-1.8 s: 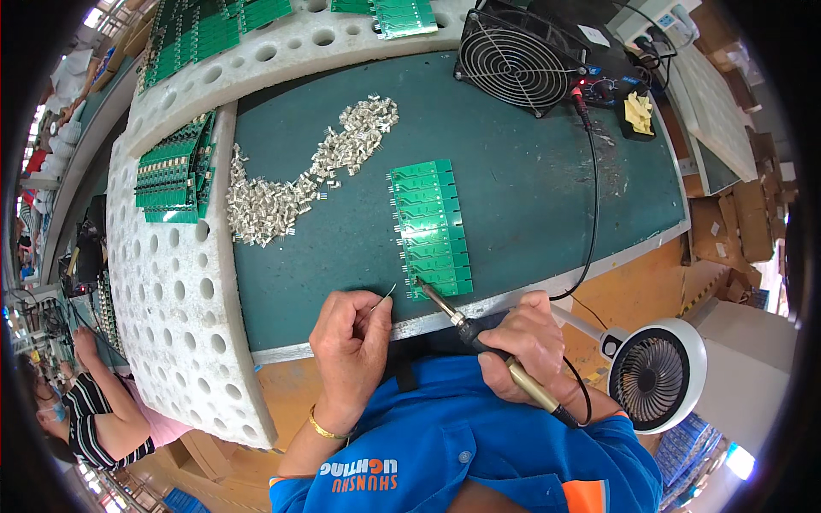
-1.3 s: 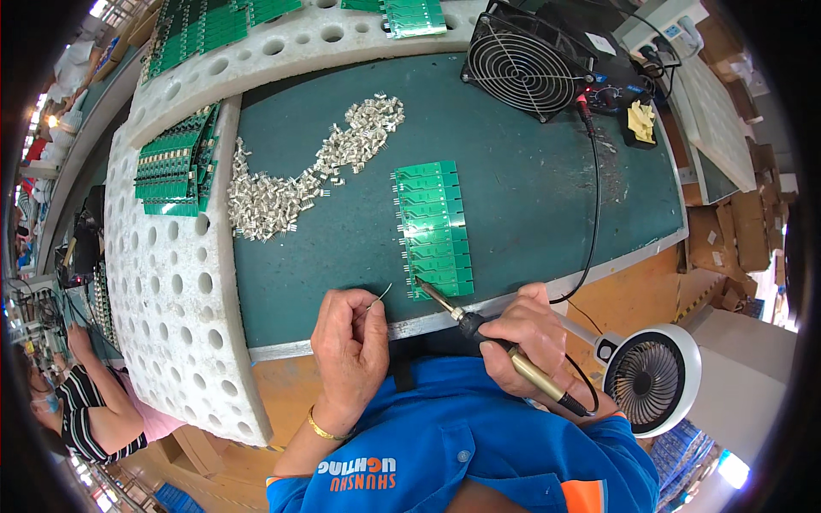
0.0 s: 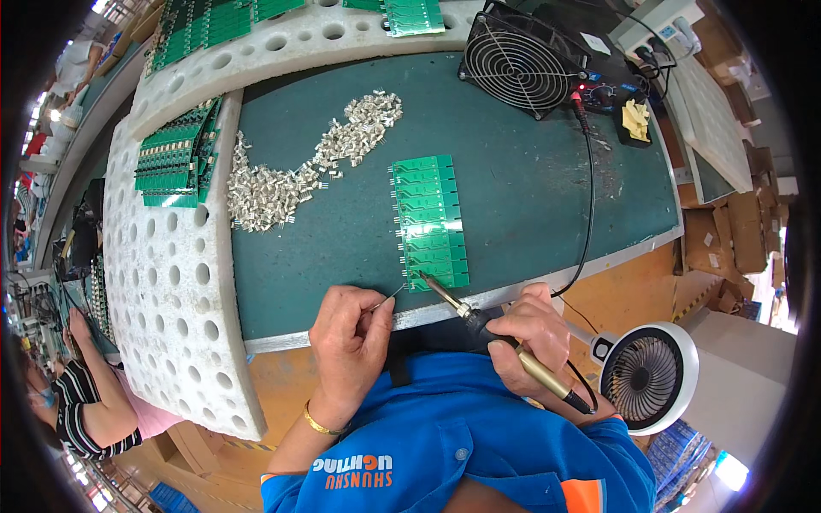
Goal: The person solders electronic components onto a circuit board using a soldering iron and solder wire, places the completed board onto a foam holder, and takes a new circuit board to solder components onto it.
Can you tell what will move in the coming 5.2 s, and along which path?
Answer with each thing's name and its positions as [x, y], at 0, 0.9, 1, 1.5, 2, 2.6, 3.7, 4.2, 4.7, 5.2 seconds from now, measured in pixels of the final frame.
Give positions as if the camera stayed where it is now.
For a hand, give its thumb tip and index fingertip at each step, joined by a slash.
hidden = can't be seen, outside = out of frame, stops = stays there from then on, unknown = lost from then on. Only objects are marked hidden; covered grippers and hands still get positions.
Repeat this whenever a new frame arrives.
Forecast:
soldering iron with gold and black handle: [498, 337] [491, 343] [491, 346] [486, 352] [486, 353] [485, 352] [478, 361] [476, 364] [475, 365] [469, 368]
right hand: [481, 344]/[494, 328] [472, 349]/[486, 330] [473, 350]/[486, 333] [466, 360]/[480, 340] [464, 359]/[479, 340] [464, 357]/[478, 339] [457, 368]/[473, 347] [456, 372]/[471, 352] [455, 372]/[470, 352] [441, 383]/[467, 356]

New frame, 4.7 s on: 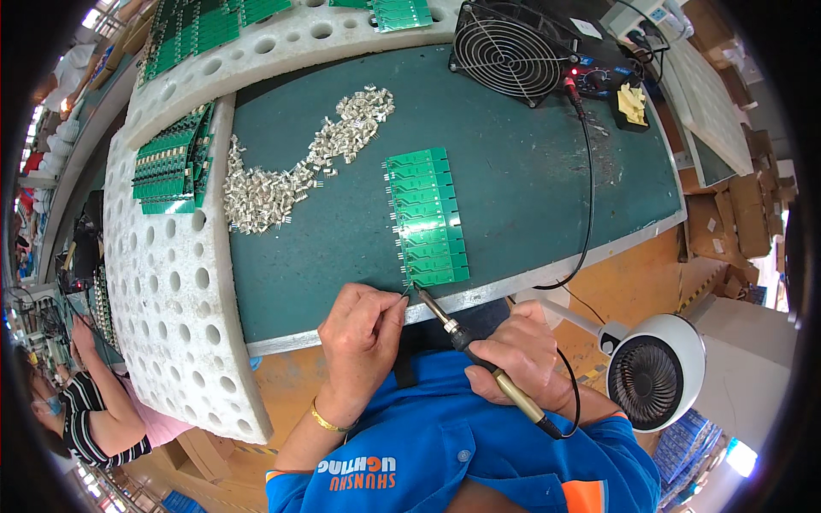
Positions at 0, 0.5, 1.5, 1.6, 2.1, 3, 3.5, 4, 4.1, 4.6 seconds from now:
right hand: [459, 367]/[474, 346] [446, 380]/[471, 350] [449, 371]/[473, 348] [449, 371]/[473, 349] [454, 372]/[477, 347] [466, 353]/[479, 341] [466, 360]/[481, 346] [451, 377]/[472, 350] [449, 379]/[470, 352] [440, 381]/[467, 357]

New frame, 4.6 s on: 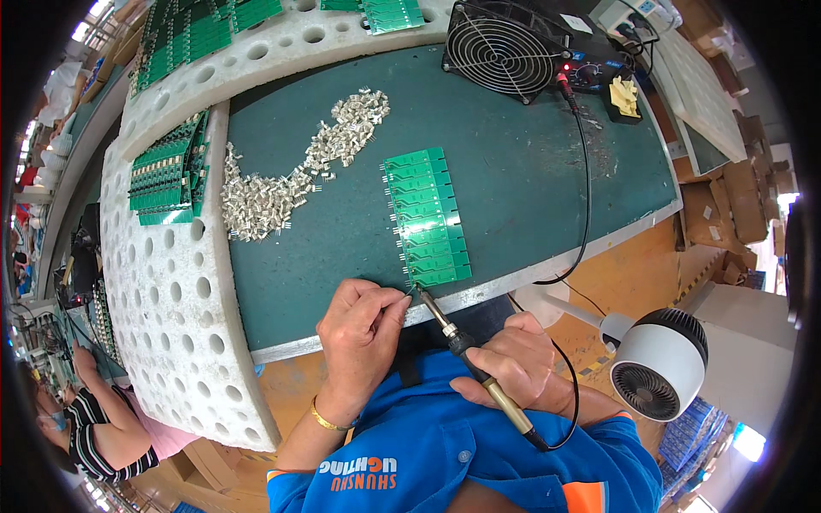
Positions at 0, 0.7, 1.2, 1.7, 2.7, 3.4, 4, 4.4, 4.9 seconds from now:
soldering iron with gold and black handle: [475, 366] [502, 366] [499, 307] [475, 259] [480, 252] [523, 312] [522, 317] stops
thin solder wire: [407, 294] [384, 297] [360, 297] [363, 282] [376, 289] [381, 285] [383, 285] stops
left hand: [399, 300]/[398, 295] [387, 300]/[378, 301] [370, 296]/[359, 306] [368, 276]/[374, 275] [408, 280]/[413, 285] [416, 286]/[416, 289] [415, 286]/[413, 289] [417, 285]/[415, 287] [422, 284]/[419, 288]
right hand: [447, 379]/[472, 354] [472, 382]/[497, 353] [466, 359]/[474, 312] [453, 273]/[458, 252] [465, 266]/[471, 248] [514, 335]/[508, 306] [511, 334]/[508, 314] stops

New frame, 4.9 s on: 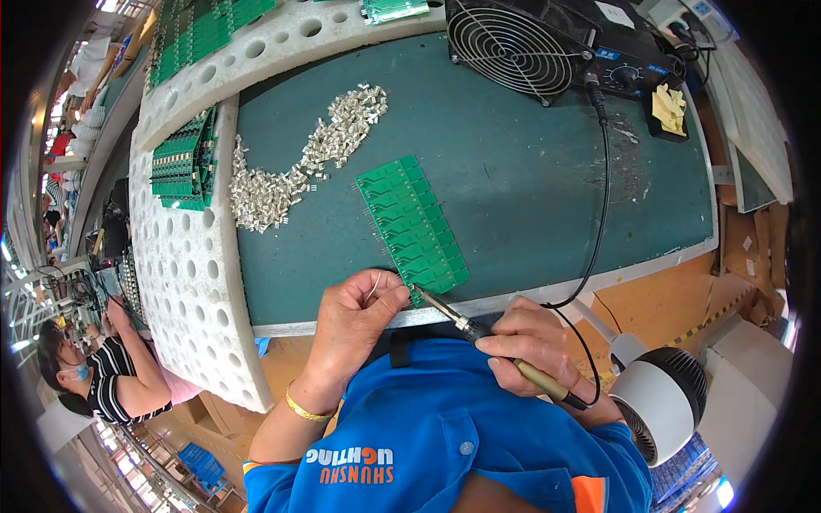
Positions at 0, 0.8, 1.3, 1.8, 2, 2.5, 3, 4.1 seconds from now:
soldering iron with gold and black handle: [496, 346] [523, 343] [707, 206] [702, 210] [550, 334] [501, 344] stops
left hand: [407, 290]/[406, 292] [409, 291]/[404, 295] [394, 289]/[395, 281] [407, 288]/[406, 276] stops
right hand: [486, 354]/[480, 343] [513, 352]/[513, 340] [700, 188]/[713, 177] [690, 213]/[703, 193] [545, 332]/[551, 321] [491, 348]/[493, 338] stops

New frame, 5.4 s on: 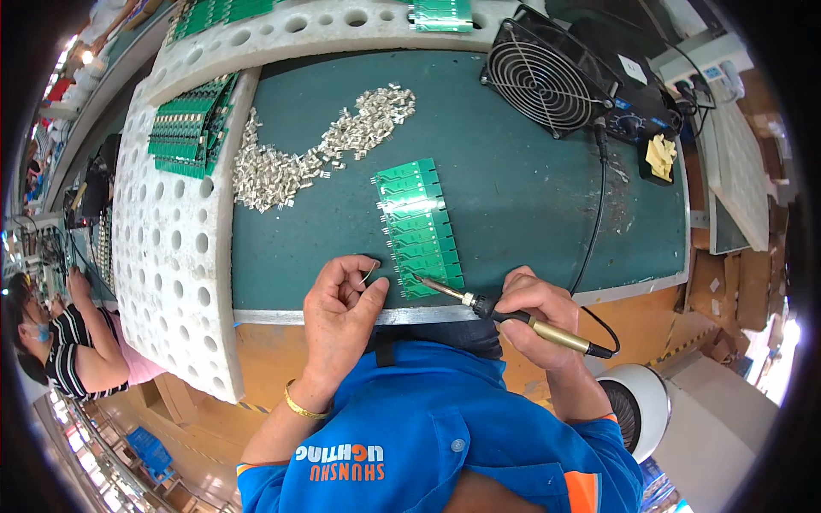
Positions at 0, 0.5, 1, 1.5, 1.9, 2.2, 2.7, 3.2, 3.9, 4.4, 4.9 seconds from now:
soldering iron with gold and black handle: [509, 313] [512, 295] [513, 289] [513, 285] [513, 285] [512, 284] [515, 286] [538, 289] [519, 275] [516, 276] [496, 244]
thin solder wire: [368, 273] [386, 275] [391, 286] [393, 287] [396, 285] [397, 283] [390, 286] [361, 280] [347, 269] [350, 271] [356, 267]
left hand: [380, 282]/[373, 268] [374, 283]/[369, 287] [384, 290]/[382, 285] [386, 293]/[384, 287] [388, 288]/[386, 281] [389, 288]/[387, 281] [382, 289]/[380, 285] [352, 283]/[347, 285] [336, 272]/[336, 277] [339, 275]/[340, 279] [345, 267]/[346, 275]
right hand: [497, 325]/[501, 307] [500, 305]/[501, 288] [499, 301]/[499, 283] [499, 297]/[497, 280] [499, 297]/[497, 280] [501, 298]/[496, 279] [505, 299]/[500, 282] [530, 305]/[530, 283] [537, 275]/[519, 260] [537, 272]/[516, 258] [524, 270]/[488, 246]

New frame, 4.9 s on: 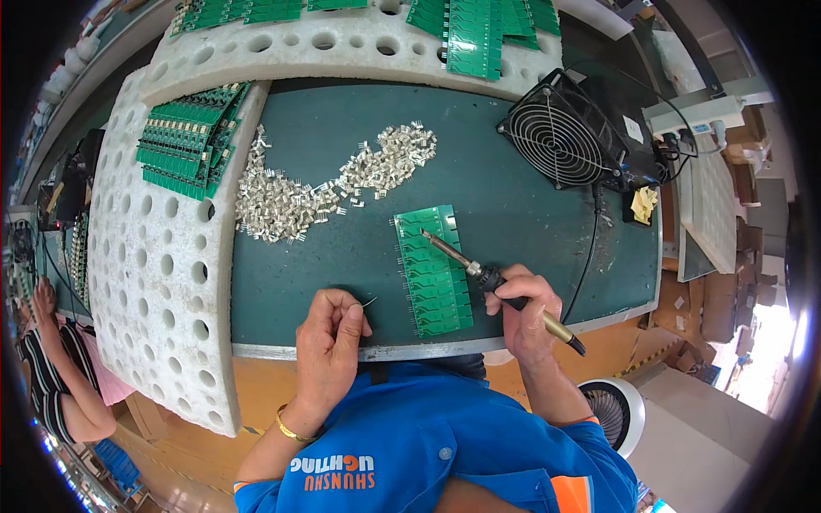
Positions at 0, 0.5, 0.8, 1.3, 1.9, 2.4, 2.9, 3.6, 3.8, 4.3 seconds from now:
soldering iron with gold and black handle: [507, 290] [484, 283] [475, 273] [477, 272] [496, 272] [485, 276] [487, 275] [493, 271] [494, 272] [483, 259]
thin solder wire: [366, 304] [366, 298] [366, 287] [372, 272] [371, 251] [377, 261] [381, 264] [366, 202] [356, 206] [317, 241]
green circuit board panel: [434, 271] [432, 271] [431, 272] [430, 272] [430, 281] [427, 290] [432, 287] [435, 289] [432, 292] [414, 280]
left hand: [355, 304]/[355, 312] [356, 298]/[354, 308] [357, 287]/[354, 294] [384, 273]/[380, 253] [377, 250]/[389, 246] [388, 257]/[397, 258] [388, 266]/[397, 265] [364, 211]/[361, 200] [356, 212]/[353, 201] [344, 248]/[331, 237]
right hand: [534, 315]/[496, 289] [447, 310]/[471, 281] [447, 293]/[458, 268] [452, 283]/[462, 262] [453, 291]/[483, 269] [460, 288]/[473, 271] [447, 285]/[469, 266] [446, 282]/[476, 260] [447, 287]/[477, 264] [435, 270]/[463, 244]

